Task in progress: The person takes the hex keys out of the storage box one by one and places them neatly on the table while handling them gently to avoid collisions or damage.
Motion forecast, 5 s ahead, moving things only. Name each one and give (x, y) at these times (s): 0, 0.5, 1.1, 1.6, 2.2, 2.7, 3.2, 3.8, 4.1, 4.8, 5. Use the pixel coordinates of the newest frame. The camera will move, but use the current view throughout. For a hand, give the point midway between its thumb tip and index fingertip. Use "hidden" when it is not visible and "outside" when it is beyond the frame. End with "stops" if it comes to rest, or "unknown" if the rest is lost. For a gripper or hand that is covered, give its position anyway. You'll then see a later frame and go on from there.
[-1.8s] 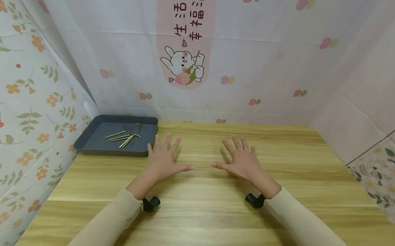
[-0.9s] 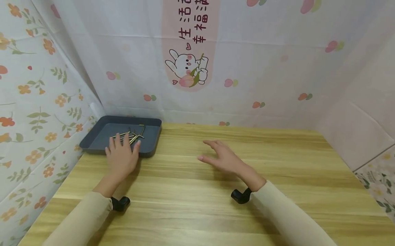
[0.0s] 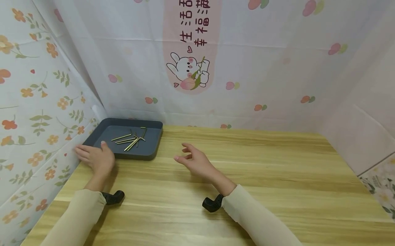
blue-gray storage tray: (123, 139) (123, 139) (123, 139) (123, 138) (127, 140) (135, 141) (143, 142) (159, 143) (167, 144) (194, 144) (202, 144)
left hand: (89, 144) (81, 147) (80, 147) (79, 148) (88, 145) (96, 148) (107, 146) (122, 147) (132, 148) (159, 149) (168, 148)
right hand: (179, 150) (168, 150) (155, 149) (157, 144) (161, 145) (170, 146) (178, 148) (195, 150) (204, 151) (232, 151) (240, 151)

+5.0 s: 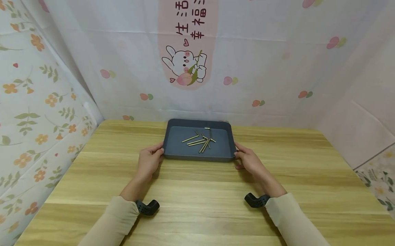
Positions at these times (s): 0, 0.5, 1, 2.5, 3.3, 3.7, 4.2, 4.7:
blue-gray storage tray: (199, 141) (205, 140) (205, 146) (206, 159) stops
gold L-shaped hex key: (210, 133) (210, 133) (210, 133) (210, 133) (210, 133) (210, 133) (217, 141) (215, 144)
left hand: (164, 146) (171, 146) (170, 154) (166, 154) (171, 146) stops
right hand: (238, 147) (243, 147) (245, 153) (250, 157) (225, 146) (222, 145) (219, 148) (220, 149)

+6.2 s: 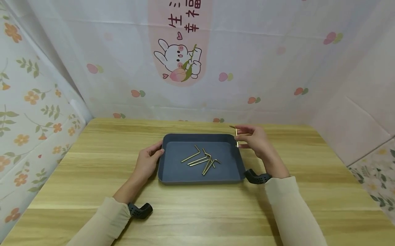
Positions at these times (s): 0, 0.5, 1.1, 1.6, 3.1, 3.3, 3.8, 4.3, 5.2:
gold L-shaped hex key: (236, 135) (245, 139) (250, 147) (253, 145) hidden hidden (253, 148) stops
right hand: (238, 131) (245, 138) (250, 144) (255, 145) (225, 148) (217, 153) (211, 158) (209, 157) (205, 149)

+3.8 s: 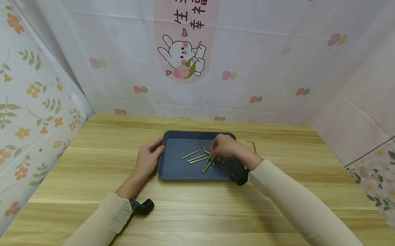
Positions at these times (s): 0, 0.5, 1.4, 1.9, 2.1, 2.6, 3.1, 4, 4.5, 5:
gold L-shaped hex key: (207, 161) (207, 160) (207, 157) (207, 155) (207, 154) (210, 150) (230, 138) (252, 142) (255, 146) (254, 147)
right hand: (212, 156) (210, 154) (206, 147) (207, 150) (207, 149) (209, 145) (230, 133) (253, 136) (255, 139) (254, 142)

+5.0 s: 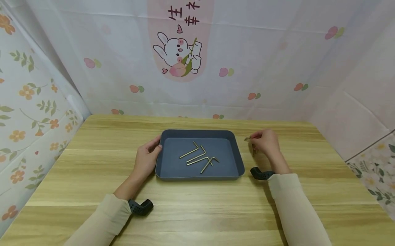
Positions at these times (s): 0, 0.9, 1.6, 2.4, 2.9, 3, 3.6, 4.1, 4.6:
gold L-shaped hex key: (208, 164) (208, 164) (208, 164) (208, 164) (208, 164) (208, 164) (208, 164) (208, 161) (206, 155)
right hand: (253, 140) (254, 141) (254, 138) (253, 135) (238, 133) (234, 135) (214, 157) (210, 155) (207, 152)

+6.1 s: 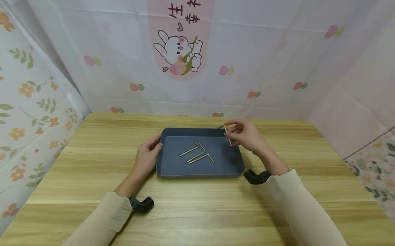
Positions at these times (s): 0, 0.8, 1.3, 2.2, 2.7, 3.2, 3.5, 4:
gold L-shaped hex key: (227, 133) (249, 139) (249, 142) (249, 143) (248, 141) stops
right hand: (228, 130) (251, 136) (252, 141) (251, 145) (254, 147) (252, 137) stops

